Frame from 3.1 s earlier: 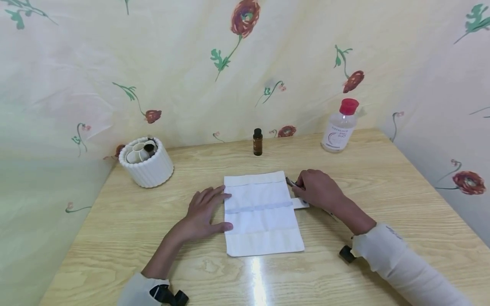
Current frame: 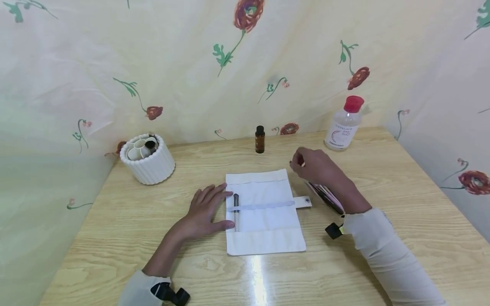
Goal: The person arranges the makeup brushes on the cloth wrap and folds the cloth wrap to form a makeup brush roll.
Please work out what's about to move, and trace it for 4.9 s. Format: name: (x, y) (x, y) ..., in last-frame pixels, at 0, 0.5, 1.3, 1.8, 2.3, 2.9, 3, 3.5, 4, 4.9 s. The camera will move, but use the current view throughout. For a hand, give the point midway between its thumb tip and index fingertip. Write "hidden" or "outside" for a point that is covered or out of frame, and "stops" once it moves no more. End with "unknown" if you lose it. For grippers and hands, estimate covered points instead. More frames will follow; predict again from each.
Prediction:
thin white brush: (307, 181) (271, 174) (258, 184) (249, 216) stops
black makeup brush: (324, 198) (324, 198) (324, 198) (324, 198) (324, 198) (321, 194) (316, 187) (284, 172) (268, 183) (260, 205)
right hand: (301, 165) (288, 149) (273, 162) (258, 193) (317, 182) (320, 184) (317, 177) (291, 157) (276, 167) (266, 187)

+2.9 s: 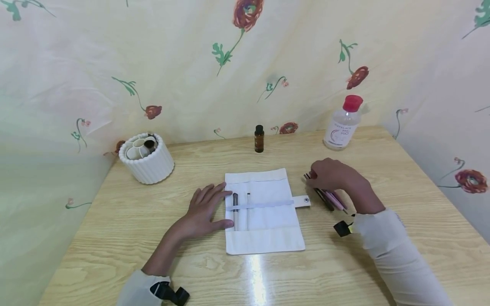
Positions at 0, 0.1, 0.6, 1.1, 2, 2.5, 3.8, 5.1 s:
black makeup brush: (320, 193) (316, 186) (283, 171) (267, 182) (260, 204) (262, 218) stops
pink makeup brush: (331, 196) (331, 196) (331, 196) (331, 196) (331, 196) hidden (302, 166) (271, 190)
right hand: (319, 183) (316, 176) (290, 156) (275, 167) (266, 186) (275, 185) (308, 157) (278, 178)

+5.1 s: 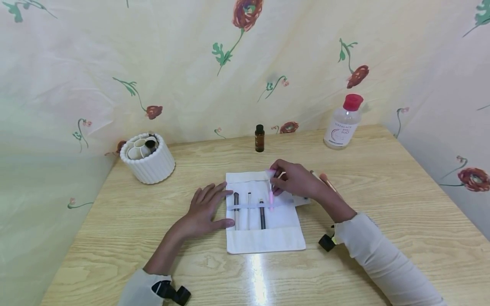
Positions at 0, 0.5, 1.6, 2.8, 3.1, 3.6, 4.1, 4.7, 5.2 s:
pink makeup brush: (271, 190) (274, 213) stops
slim pale gray brush: (315, 175) (315, 175) (330, 192) (300, 164) (288, 169) (280, 187) (283, 211) stops
right hand: (278, 177) (278, 199) (326, 181) (304, 149) (296, 150) (287, 167) (286, 192) (324, 174) (329, 180)

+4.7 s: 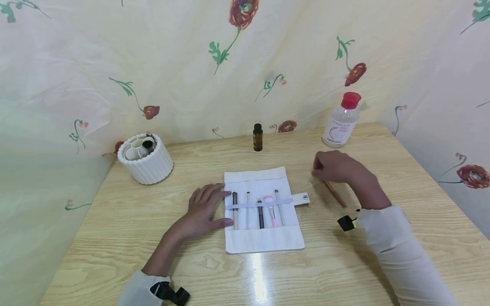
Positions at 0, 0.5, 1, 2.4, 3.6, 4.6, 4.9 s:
white cloth brush wrap: (262, 210) (262, 210) (262, 210) (262, 210) (260, 196) (257, 189) (258, 188)
white brush with dark metal ferrule: (235, 218) (235, 218) (235, 218) (235, 218) (265, 217) hidden hidden
thin white brush: (247, 215) (247, 215) (247, 215) (247, 215) (265, 204) hidden hidden
black makeup brush: (261, 217) (261, 217) (261, 217) (261, 217) (271, 194) (270, 189) hidden
pink makeup brush: (271, 212) (271, 212) (271, 212) (271, 212) (267, 184) stops
slim pale gray brush: (280, 211) (280, 211) (280, 211) (280, 211) (266, 178) (262, 176) (262, 177)
rose-gold makeup brush: (333, 190) (333, 191) (298, 169) (288, 214) (269, 172) (262, 170) (263, 171)
left hand: (240, 206) (240, 210) (239, 210) (237, 202) (235, 213) (233, 203) (232, 194)
right hand: (323, 173) (328, 179) (305, 152) (271, 208) (304, 219) (304, 199) (300, 187)

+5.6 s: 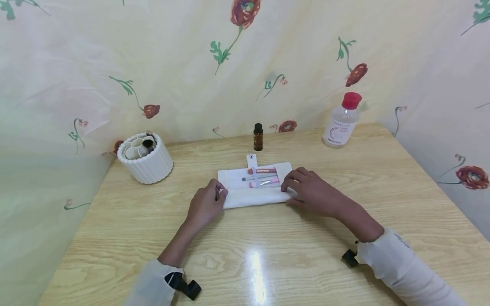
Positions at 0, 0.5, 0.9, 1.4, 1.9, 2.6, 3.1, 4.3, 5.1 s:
white cloth brush wrap: (256, 188) (255, 183) (255, 179) (255, 175) (254, 174) stops
left hand: (233, 191) (241, 192) (234, 182) (230, 178) (229, 172) (235, 172) stops
right hand: (293, 198) (291, 182) (290, 169) (292, 160) (289, 161) (276, 162) (255, 156) (261, 173) (260, 172)

